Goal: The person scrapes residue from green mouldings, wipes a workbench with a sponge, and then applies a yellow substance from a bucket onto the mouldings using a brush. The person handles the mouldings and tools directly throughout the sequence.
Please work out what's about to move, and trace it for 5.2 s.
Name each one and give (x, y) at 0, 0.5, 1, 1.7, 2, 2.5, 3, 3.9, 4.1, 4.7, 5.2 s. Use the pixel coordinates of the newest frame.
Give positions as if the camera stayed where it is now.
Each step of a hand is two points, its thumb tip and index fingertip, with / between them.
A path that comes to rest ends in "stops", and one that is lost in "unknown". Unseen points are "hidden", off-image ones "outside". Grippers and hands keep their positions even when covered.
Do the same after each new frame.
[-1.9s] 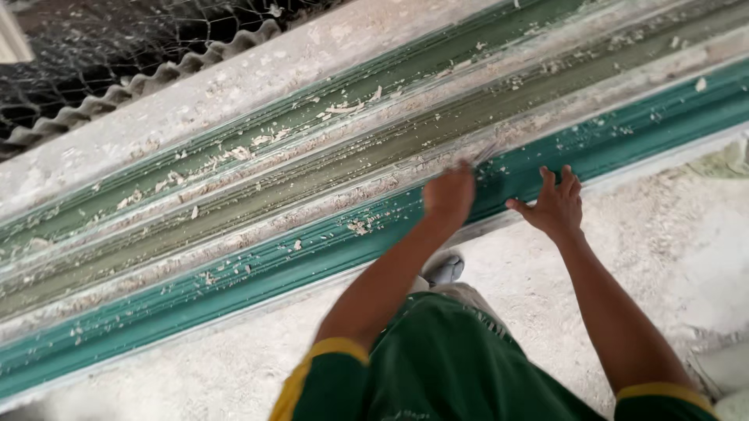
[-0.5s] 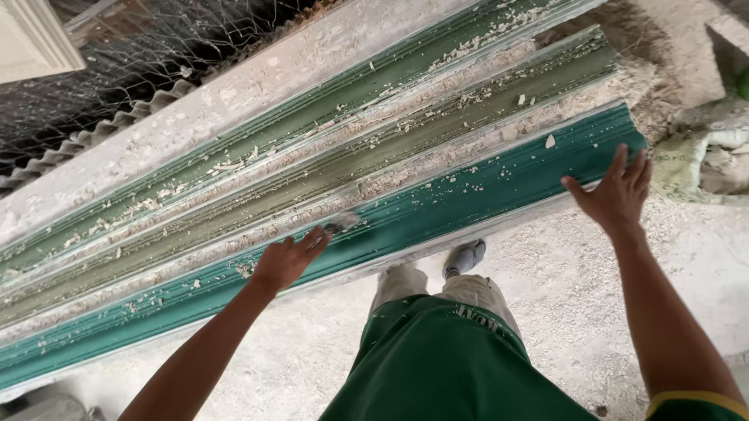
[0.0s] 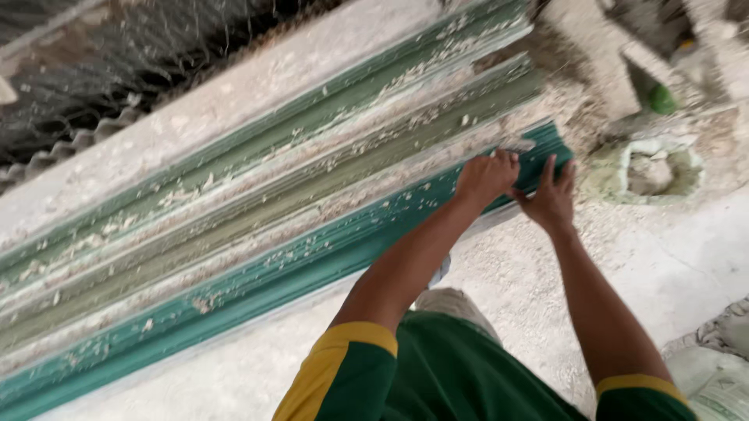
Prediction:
small metal scraper with dark handle: (513, 147) (403, 200) (533, 132) (560, 142) (391, 253) (239, 401) outside outside outside outside outside
left hand: (509, 163)/(509, 152) (377, 225)/(398, 205) (532, 150)/(533, 134) (565, 161)/(564, 130) (399, 281)/(388, 267) (224, 400)/(246, 388) outside outside outside outside outside
right hand: (502, 188)/(556, 143) (493, 190)/(545, 152) (496, 194)/(546, 155) (514, 196)/(549, 156) (494, 221)/(504, 204) (252, 354)/(248, 340) outside outside outside outside outside

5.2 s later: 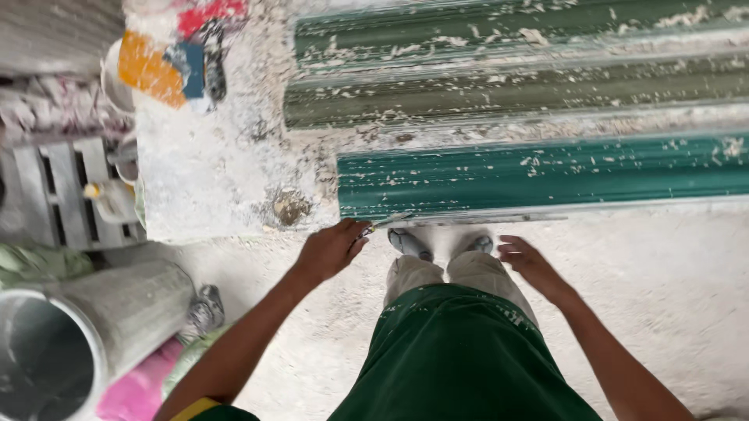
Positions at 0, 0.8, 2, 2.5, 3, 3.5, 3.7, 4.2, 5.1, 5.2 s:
small metal scraper with dark handle: (374, 226) (474, 211) (600, 205) (673, 209) outside (646, 215) (748, 206) outside outside outside
left hand: (361, 242)/(364, 225) (445, 215)/(464, 205) (583, 208)/(573, 200) (652, 210)/(660, 202) outside (632, 221)/(644, 209) (728, 207)/outside outside outside outside
right hand: (505, 255)/(501, 241) (584, 274)/(587, 257) (624, 232)/(664, 226) (674, 285)/(682, 280) (740, 264)/(745, 251) outside outside outside outside outside

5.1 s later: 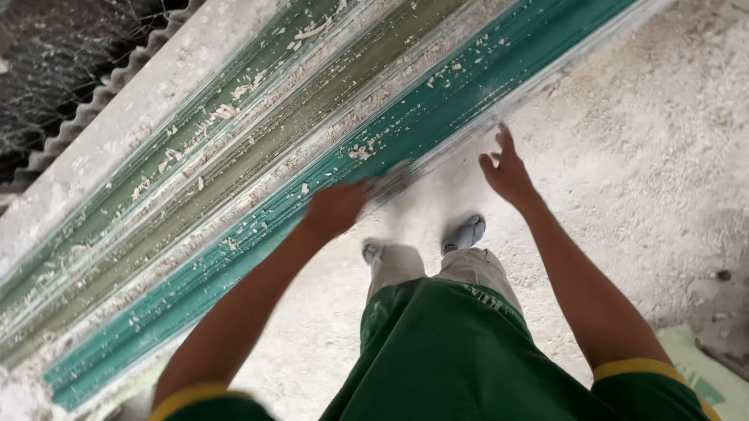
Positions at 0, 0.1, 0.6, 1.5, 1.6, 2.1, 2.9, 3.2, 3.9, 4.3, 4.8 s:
small metal scraper with dark handle: (380, 185) (318, 222) (495, 103) (550, 77) (637, 11) (445, 161) (521, 105) (637, 20) outside (556, 85) outside
left hand: (371, 195)/(376, 175) (311, 239)/(308, 226) (472, 119)/(470, 120) (546, 94)/(545, 88) (623, 31)/(618, 31) (430, 179)/(447, 154) (521, 131)/(533, 102) (622, 36)/(619, 35) outside (532, 100)/(562, 72) outside
right hand: (476, 150)/(502, 111) (473, 135)/(508, 92) (492, 124)/(513, 82) (589, 76)/(620, 39) (609, 47)/outside (657, 31)/outside (681, 9)/outside outside outside outside outside

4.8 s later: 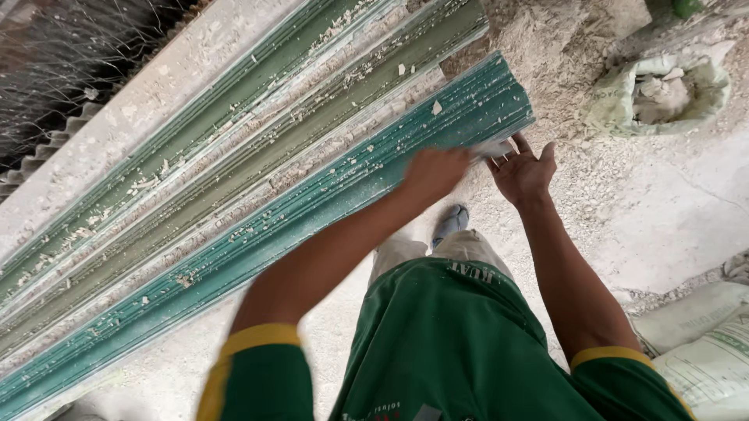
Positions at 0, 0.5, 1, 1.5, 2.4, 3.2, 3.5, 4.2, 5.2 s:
small metal scraper with dark handle: (482, 152) (551, 118) (326, 264) (218, 372) outside outside stops
long sage green moulding: (132, 189) (132, 189) (132, 189) (132, 189) (132, 189) (132, 189) outside outside outside
left hand: (469, 161)/(468, 156) (534, 122)/(535, 115) (335, 281)/(322, 270) (224, 381)/(232, 373) outside outside outside outside (3, 337)/outside
right hand: (559, 133)/(508, 119) (558, 133)/(509, 117) (440, 206)/(438, 203) (247, 311)/(256, 312) (31, 387)/(44, 382) (40, 323)/(50, 312) (34, 312)/(47, 300) outside/(9, 281) (72, 311)/(84, 310)

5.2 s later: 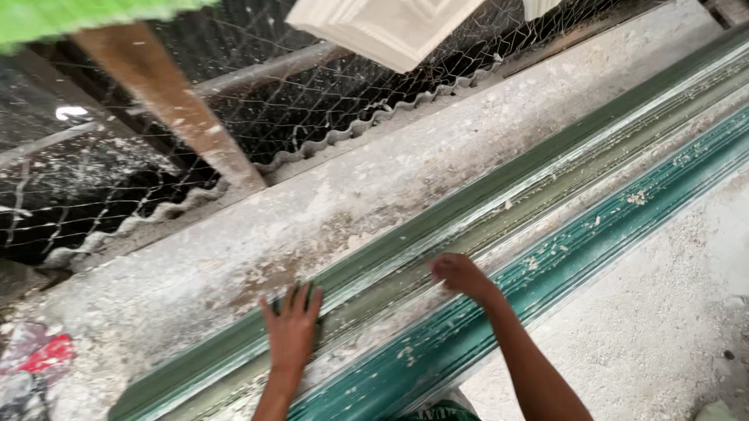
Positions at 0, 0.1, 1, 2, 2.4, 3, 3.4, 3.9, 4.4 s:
long olive green moulding: (591, 178) (591, 178) (591, 178) (552, 184) (516, 211) (568, 196) (581, 190) (591, 184) (522, 79)
long sage green moulding: (550, 158) (560, 160) (500, 82) (476, 82) stops
left hand: (306, 313)/(315, 287) (304, 322)/(311, 292) (223, 233)/(200, 221) (179, 363)/(140, 379) (138, 393)/(124, 399) (295, 354)/(288, 349) (383, 327)/(390, 320) (368, 340)/(373, 314) (283, 200)/(300, 180)
right hand: (434, 266)/(431, 271) (455, 252)/(465, 260) (506, 76)/(517, 77) (414, 215)/(433, 219) (406, 287)/(410, 286) (407, 237)/(430, 249) (408, 241)/(441, 240) (583, 179)/(593, 178) (524, 62)/(529, 66)

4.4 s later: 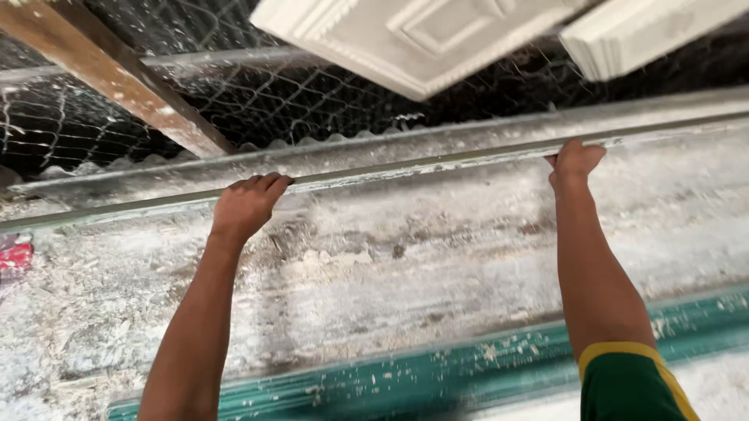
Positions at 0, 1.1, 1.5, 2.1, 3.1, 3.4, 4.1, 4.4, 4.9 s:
long teal moulding: (661, 333) (661, 333) (628, 332) (641, 354) (651, 343) (643, 314) (643, 316) (606, 244) (524, 135)
long olive green moulding: (562, 146) (524, 135) (524, 135) (524, 135) (524, 135) (524, 135) (524, 135) (524, 135) hidden
left hand: (262, 194)/(284, 178) (214, 344)/(194, 330) (155, 411)/(135, 414) (141, 401)/(125, 409) (137, 382)/(130, 386) outside (307, 411)/(320, 388) (265, 308)/(276, 304) (249, 185)/(254, 172)
right hand: (576, 126)/(583, 132) (490, 324)/(489, 336) (456, 381)/(456, 384) outside (444, 367)/(458, 367) (406, 326)/(407, 336) (635, 328)/(624, 325) (621, 252)/(628, 258) (549, 131)/(551, 133)

